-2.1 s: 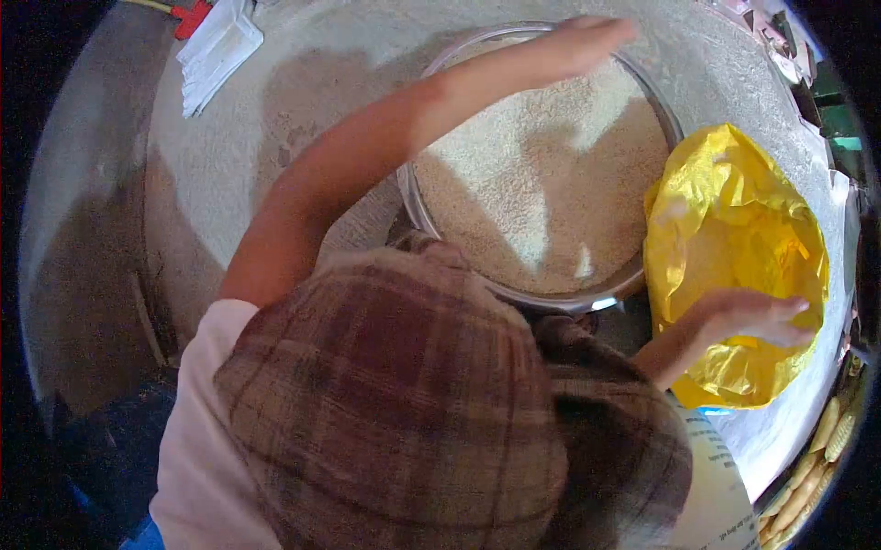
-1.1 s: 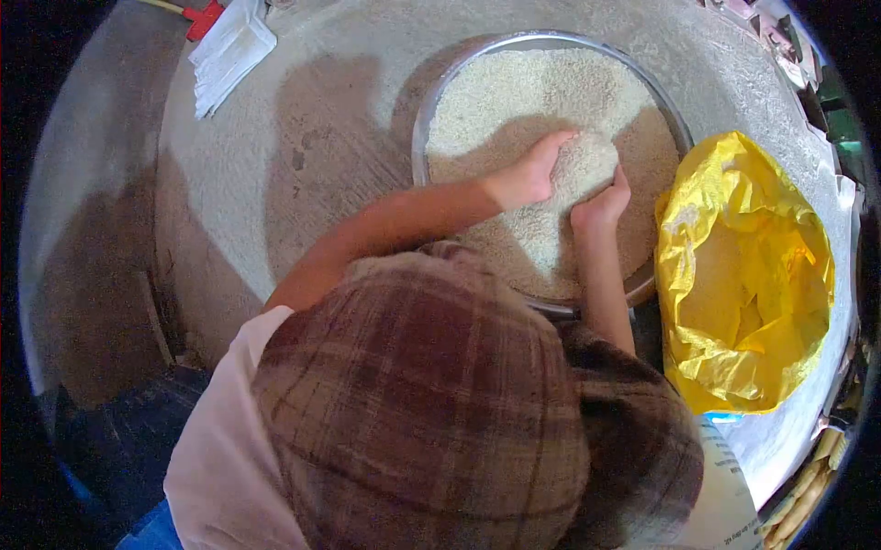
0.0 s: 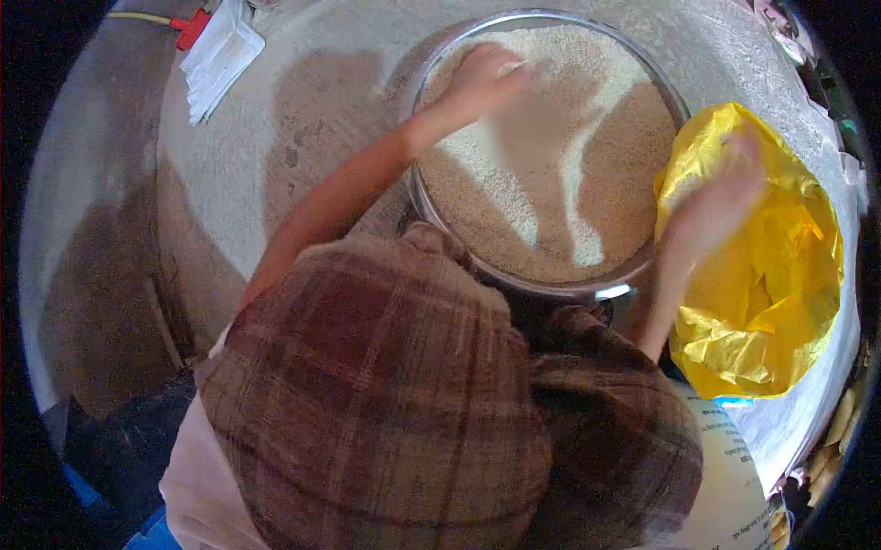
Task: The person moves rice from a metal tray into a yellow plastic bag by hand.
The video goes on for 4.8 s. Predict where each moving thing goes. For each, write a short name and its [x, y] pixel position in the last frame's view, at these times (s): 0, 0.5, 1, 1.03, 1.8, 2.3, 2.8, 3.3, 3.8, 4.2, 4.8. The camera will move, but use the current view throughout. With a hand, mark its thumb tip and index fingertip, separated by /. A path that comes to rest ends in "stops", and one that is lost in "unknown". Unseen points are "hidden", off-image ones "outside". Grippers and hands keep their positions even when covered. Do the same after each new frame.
white rice: [548, 158] [562, 163] [610, 121] [621, 116] [546, 170] [546, 170] [555, 161] [586, 129] [740, 230] [544, 159] [552, 158]
left hand: [531, 75]/[527, 63] [548, 130]/[556, 134] [600, 82]/[628, 91] [609, 75]/[638, 85] [627, 78]/[631, 72] [560, 156]/[564, 150] [544, 121]/[553, 128] [565, 91]/[599, 96] [797, 179]/[786, 179] [538, 72]/[540, 58] [546, 128]/[557, 127]
right hand: [729, 147]/[747, 142] [600, 152]/[590, 143] [654, 124]/[630, 95] [666, 120]/[640, 89] [757, 167]/[771, 167] [601, 144]/[611, 137] [589, 146]/[589, 133] [627, 129]/[604, 101] [814, 260]/[805, 237] [687, 121]/[737, 131] [591, 137]/[583, 131]

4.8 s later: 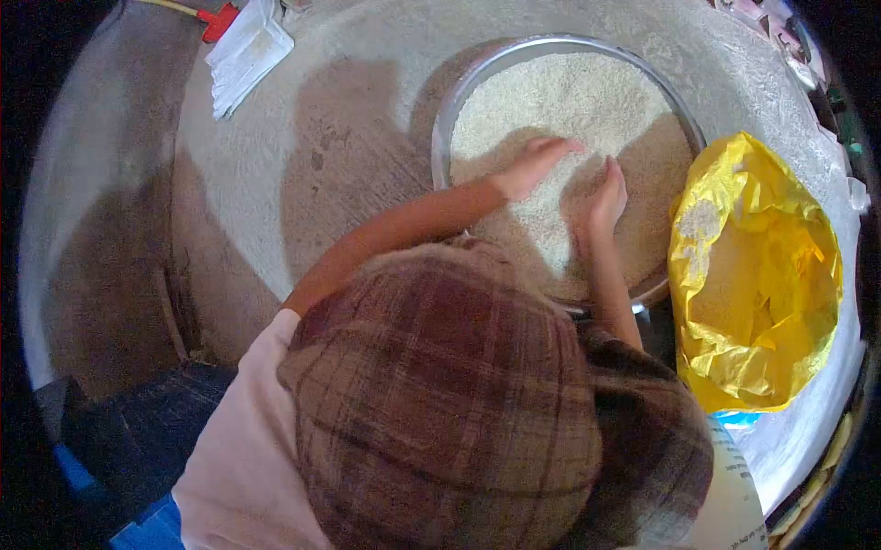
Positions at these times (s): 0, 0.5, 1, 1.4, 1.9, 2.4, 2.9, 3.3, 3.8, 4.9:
white rice: [575, 179] [647, 138] [575, 208] [575, 208] [583, 179] [631, 167] [751, 258] [576, 206] stops
left hand: [573, 151]/[582, 149] [633, 96]/[660, 112] [802, 164]/[795, 158] [597, 116]/[603, 100] [580, 149]/[584, 153] [618, 126]/[642, 138] [785, 167]/[770, 175] [711, 193]/[704, 196] [746, 221]/[736, 215] [713, 249]/[709, 236]
right hand: [613, 161]/[605, 154] [689, 152]/[661, 115] [817, 302]/[812, 270] [668, 129]/[702, 126] [626, 172]/[609, 157] [662, 170]/[643, 139] [798, 280]/[794, 240] [817, 336]/[822, 341] [809, 293]/[828, 323] [753, 291]/[759, 296]

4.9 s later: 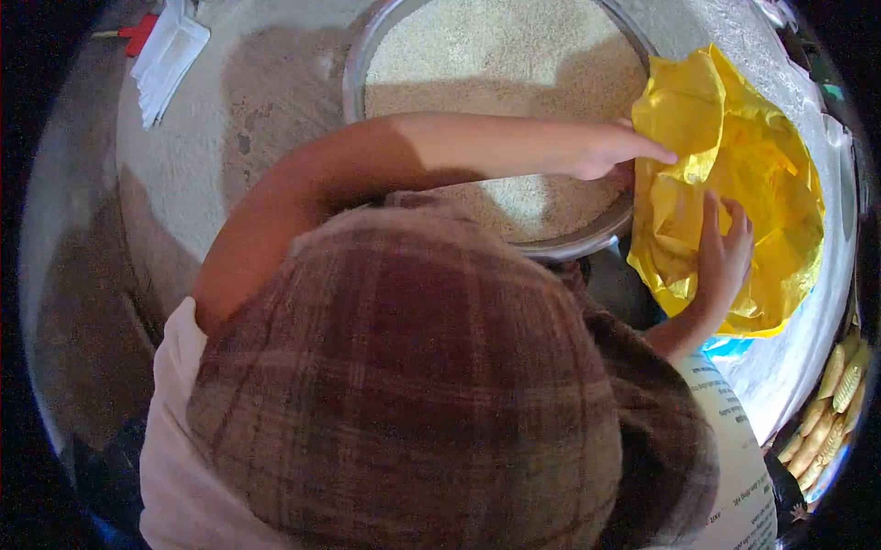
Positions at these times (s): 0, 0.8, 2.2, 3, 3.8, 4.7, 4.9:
white rice: [502, 96] [502, 96] [518, 87] [508, 125] [515, 103] [511, 116] [511, 116]
left hand: [670, 160]/[665, 150] [734, 193]/[723, 206] [504, 69]/[536, 73] [626, 11]/[623, 6] [507, 78]/[528, 84] [644, 19]/[639, 11] [504, 29]/[504, 11]
right hand: [725, 204]/[732, 210] [726, 223]/[729, 215] [557, 81]/[534, 61] [805, 211]/[807, 200] [550, 88]/[527, 74] [802, 231]/[803, 230] [730, 117]/[756, 119]

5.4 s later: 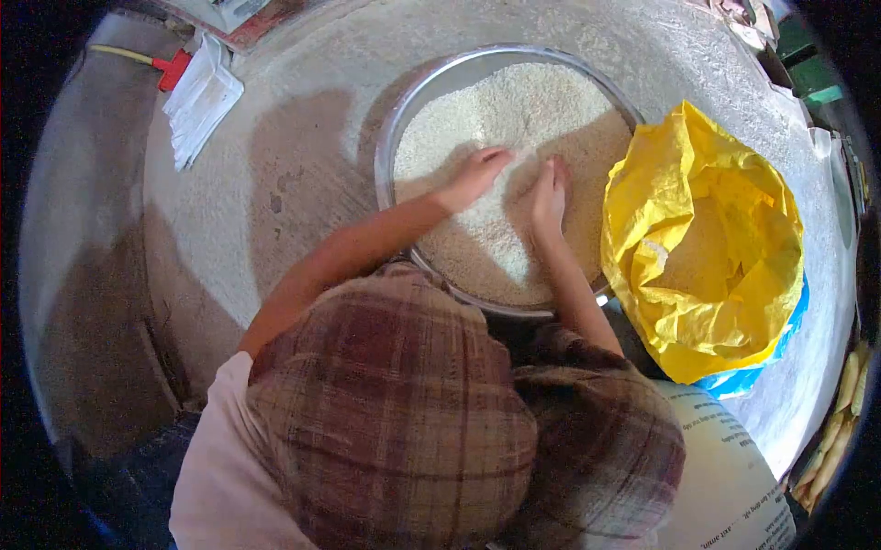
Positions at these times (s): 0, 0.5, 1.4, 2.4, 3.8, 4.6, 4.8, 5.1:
white rice: [515, 183] [575, 167] [505, 188] [611, 148] [523, 196] [512, 211] stops
left hand: [513, 155]/[516, 155] [557, 134]/[588, 137] [488, 113]/[487, 98] [596, 104]/[631, 113] [519, 165]/[540, 173] [710, 149]/[710, 144] [530, 95]/[526, 87] [467, 171]/[461, 161]
right hand: [543, 162]/[545, 156] [617, 163]/[592, 135] [592, 158]/[600, 141] [652, 143]/[628, 114] [561, 184]/[543, 168] [780, 248]/[779, 227] [723, 215]/[726, 193] [537, 195]/[557, 187]

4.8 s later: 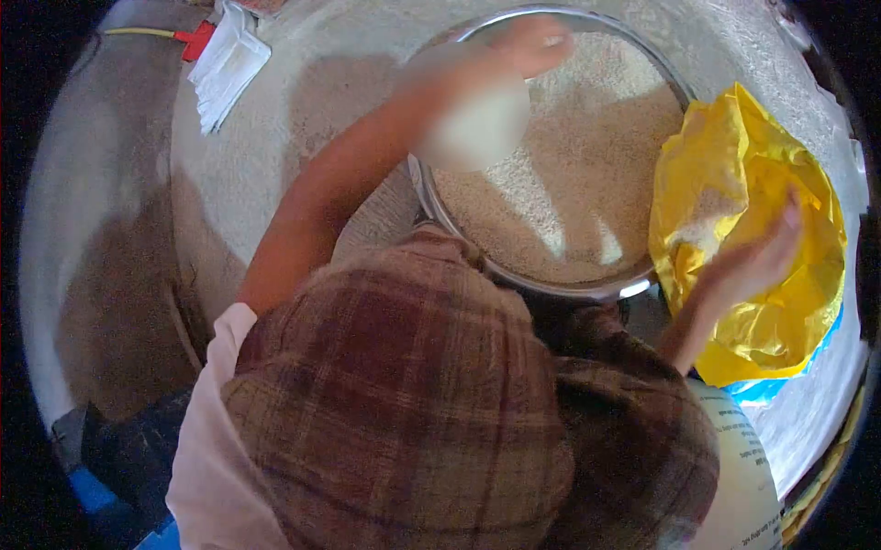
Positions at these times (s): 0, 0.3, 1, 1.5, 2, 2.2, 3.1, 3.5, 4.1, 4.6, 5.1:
white rice: [551, 165] [551, 165] [599, 136] [772, 226] [550, 159] [550, 159] [760, 157] [552, 163] [551, 163] [648, 120] [573, 167]
left hand: [574, 55]/[571, 47] [505, 132]/[499, 122] [575, 107]/[609, 112] [798, 178]/[799, 192] [580, 94]/[581, 77] [563, 119]/[558, 106] [779, 123]/[784, 151] [553, 80]/[555, 63] [548, 130]/[564, 137] [637, 73]/[673, 88] [704, 114]/[698, 111]
right hand: [781, 210]/[784, 186] [580, 162]/[602, 156] [632, 134]/[612, 110] [827, 243]/[821, 214] [604, 123]/[627, 111] [586, 134]/[603, 124] [818, 190]/[808, 152] [740, 176]/[743, 162] [589, 151]/[576, 138] [699, 121]/[674, 87] [815, 264]/[813, 251]

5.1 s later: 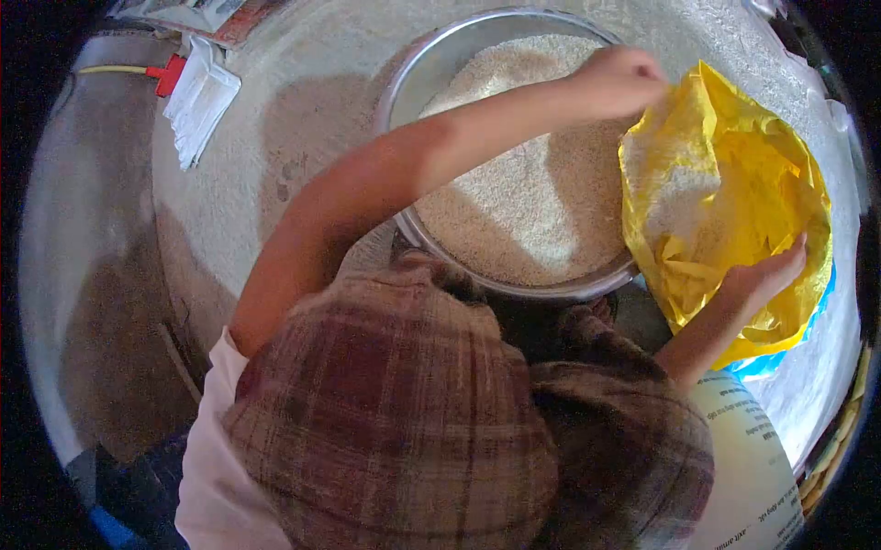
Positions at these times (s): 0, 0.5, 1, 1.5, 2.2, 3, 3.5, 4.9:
yellow plastic bag: [725, 213] [736, 222] [788, 234] [803, 245] [764, 211] [749, 205] [774, 206] [733, 204]
left hand: [666, 96]/[660, 94] [629, 142]/[625, 149] [713, 134]/[710, 140] [734, 208]/[727, 201] [655, 91]/[652, 103] [622, 116]/[613, 108] [662, 149]/[655, 148] [630, 108]/[633, 104]
right hand: [800, 231]/[797, 218] [704, 177]/[726, 181] [734, 191]/[755, 196] [743, 200]/[746, 201] [681, 187]/[700, 184] [674, 192]/[684, 185] [715, 192]/[711, 192] [658, 175]/[679, 161]

